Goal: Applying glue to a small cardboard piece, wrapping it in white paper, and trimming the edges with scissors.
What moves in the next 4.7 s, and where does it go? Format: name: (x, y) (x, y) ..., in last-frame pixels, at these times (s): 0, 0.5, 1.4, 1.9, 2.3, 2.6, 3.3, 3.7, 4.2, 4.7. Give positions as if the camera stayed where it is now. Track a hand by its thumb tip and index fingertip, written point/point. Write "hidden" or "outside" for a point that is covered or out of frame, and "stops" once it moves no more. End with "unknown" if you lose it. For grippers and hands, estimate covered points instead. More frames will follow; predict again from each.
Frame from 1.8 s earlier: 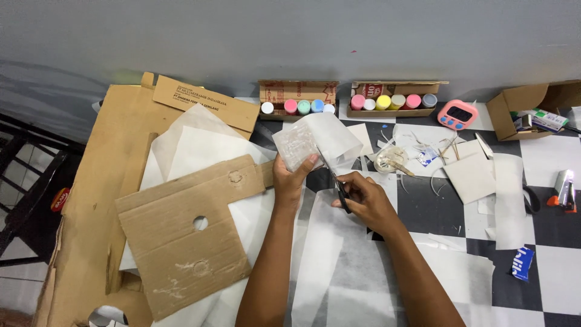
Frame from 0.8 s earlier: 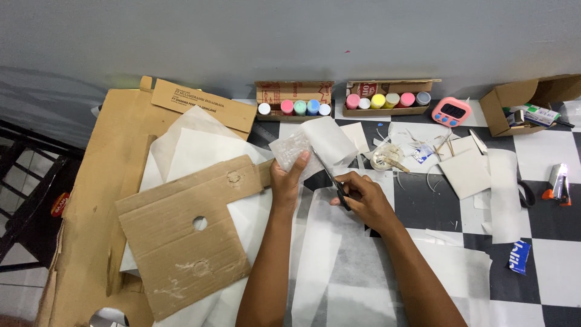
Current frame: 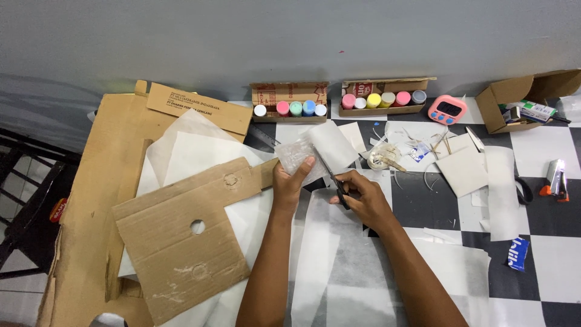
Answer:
small paper-covered cardboard piece: (300, 159) (296, 159) (304, 164) (310, 169) (312, 173) (330, 178) (307, 159) (285, 152) (290, 152) (291, 153)
black-handled scissors: (336, 183) (333, 182) (337, 183) (339, 177) (345, 173) (364, 165) (347, 174) (333, 181) stops
translucent white paper piece: (331, 144) (330, 145) (338, 149) (350, 145) (366, 126) stops
left hand: (313, 157)/(307, 154) (306, 150)/(300, 148) (317, 158)/(311, 154) (325, 163)/(318, 158) (325, 169)/(315, 161) (340, 188)/(333, 183) (320, 160)/(313, 156) (296, 153)/(288, 144) (304, 156)/(296, 145) (305, 154)/(296, 143)
right hand: (332, 199)/(336, 180) (330, 200)/(334, 181) (335, 198)/(338, 181) (332, 195)/(335, 176) (334, 189)/(343, 167) (346, 177)/(359, 159) (334, 188)/(344, 166) (326, 203)/(331, 176) (326, 201)/(333, 177) (331, 197)/(337, 176)

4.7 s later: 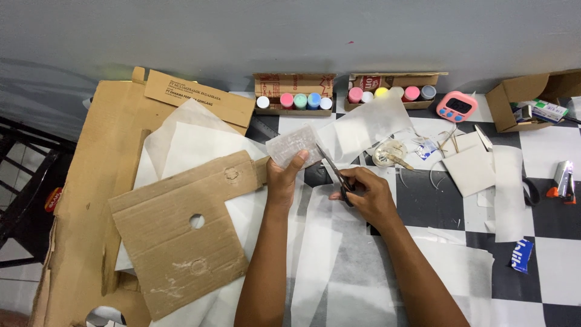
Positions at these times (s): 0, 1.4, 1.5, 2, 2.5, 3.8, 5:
small paper-covered cardboard piece: (293, 149) (304, 153) (304, 153) (309, 155) (323, 160) (295, 143) (300, 145)
black-handled scissors: (339, 177) (342, 174) (342, 174) (345, 174) (353, 171) (338, 179) (339, 178)
left hand: (308, 150)/(299, 138) (320, 155)/(311, 145) (319, 154)/(310, 144) (325, 158)/(317, 147) (335, 166)/(327, 150) (309, 153)/(295, 135) (314, 151)/(308, 144)
right hand: (334, 195)/(340, 174) (334, 196)/(342, 177) (333, 195)/(341, 176) (336, 190)/(342, 172) (342, 185)/(350, 169) (328, 199)/(336, 177) (330, 198)/(340, 178)

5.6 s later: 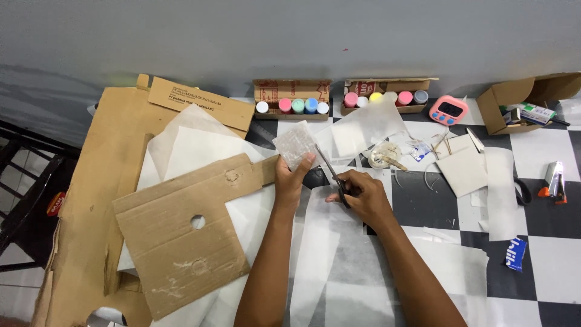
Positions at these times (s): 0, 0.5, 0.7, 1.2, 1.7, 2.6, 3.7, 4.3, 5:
small paper-covered cardboard piece: (297, 148) (300, 150) (300, 150) (305, 151) (312, 153) (324, 160) (310, 154) (311, 153) (315, 155)
black-handled scissors: (336, 178) (338, 180) (338, 178) (340, 177) (342, 177) (349, 176) (340, 182) stops
left hand: (314, 153)/(303, 151) (322, 156)/(309, 149) (322, 156)/(308, 149) (325, 159)/(314, 149) (330, 162)/(319, 152) (339, 170)/(331, 159) (319, 157)/(312, 150) (322, 158)/(314, 152) (324, 161)/(316, 152)
right hand: (328, 199)/(337, 179) (327, 197)/(337, 178) (328, 195)/(337, 177) (329, 193)/(337, 176) (330, 193)/(338, 177) (336, 189)/(347, 176) (327, 199)/(336, 181) (329, 192)/(340, 179) (329, 191)/(341, 179)

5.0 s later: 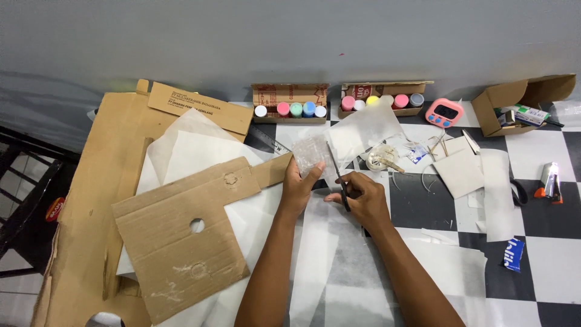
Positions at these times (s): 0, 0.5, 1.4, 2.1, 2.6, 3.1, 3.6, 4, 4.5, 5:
small paper-covered cardboard piece: (312, 158) (320, 160) (326, 160) (335, 165) (310, 152) (300, 151) (303, 151) (305, 151) (311, 153) (319, 157)
black-handled scissors: (340, 182) (344, 181) (354, 175) (372, 167) (350, 176) (337, 182) (338, 181) (340, 180) (343, 179) (348, 175)
left hand: (321, 163)/(314, 155) (328, 168)/(322, 156) (336, 168)/(328, 164) (333, 170)/(332, 171) (320, 160)/(314, 154) (313, 156)/(306, 150) (316, 158)/(309, 151) (317, 158)/(310, 151) (323, 160)/(316, 156) (330, 165)/(323, 158)
right hand: (327, 193)/(339, 182) (328, 194)/(342, 181) (335, 184)/(348, 169) (346, 176)/(357, 163) (329, 190)/(340, 169) (319, 198)/(327, 175) (322, 195)/(330, 177) (325, 193)/(333, 178) (327, 191)/(336, 177) (329, 188)/(338, 174)

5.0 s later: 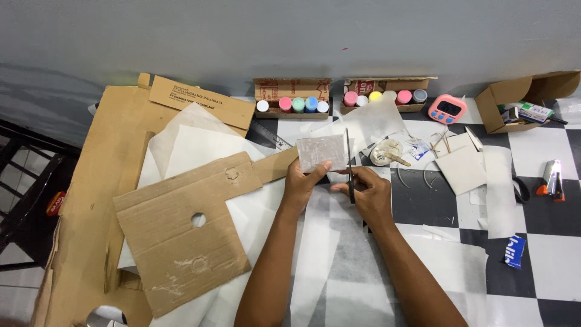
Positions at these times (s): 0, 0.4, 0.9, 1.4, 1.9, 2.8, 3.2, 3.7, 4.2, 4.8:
small paper-covered cardboard piece: (321, 153) (297, 145) (296, 145) (296, 145) (296, 146) (302, 148) (305, 148) (311, 149) (314, 150) (323, 155)
black-handled scissors: (350, 173) (340, 181) (336, 179) (337, 177) (340, 178) (340, 181) (341, 179) (343, 177) (346, 177) (350, 174)
left hand: (332, 162)/(325, 154) (307, 152)/(302, 145) (308, 151)/(301, 142) (309, 151)/(301, 143) (309, 152)/(301, 144) (315, 155)/(306, 145) (317, 153)/(309, 144) (323, 157)/(315, 148) (324, 159)/(318, 150) (332, 164)/(327, 156)
right hand: (331, 185)/(340, 171) (324, 197)/(333, 178) (321, 195)/(330, 177) (324, 191)/(335, 178) (325, 193)/(332, 176) (324, 197)/(332, 177) (324, 194)/(333, 174) (328, 190)/(336, 175) (328, 191)/(336, 176) (335, 187)/(342, 175)

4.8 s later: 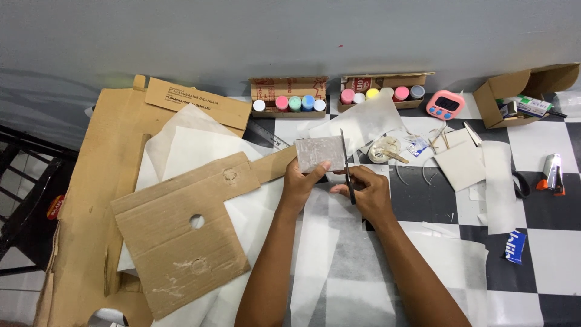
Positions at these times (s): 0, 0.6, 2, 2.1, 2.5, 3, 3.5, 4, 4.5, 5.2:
small paper-covered cardboard piece: (320, 153) (318, 150) (300, 137) (298, 138) (304, 135) (317, 137) (343, 162) (328, 152) stops
black-handled scissors: (348, 173) (352, 170) (346, 176) (345, 175) (341, 175) (340, 178) (342, 184) stops
left hand: (330, 163)/(324, 154) (321, 159)/(311, 142) (306, 150)/(302, 139) (307, 152)/(300, 138) (299, 149)/(301, 143) (302, 150)/(309, 154) (340, 177)/(332, 171) (329, 163)/(324, 161) stops
right hand: (333, 186)/(340, 173) (331, 183)/(340, 172) (343, 194)/(350, 179) (341, 195)/(348, 181) (345, 195)/(347, 180) (343, 185)/(341, 175) (350, 172)/(355, 176) (387, 166)/(407, 153) (390, 165)/(400, 150) (402, 158)/(406, 137)

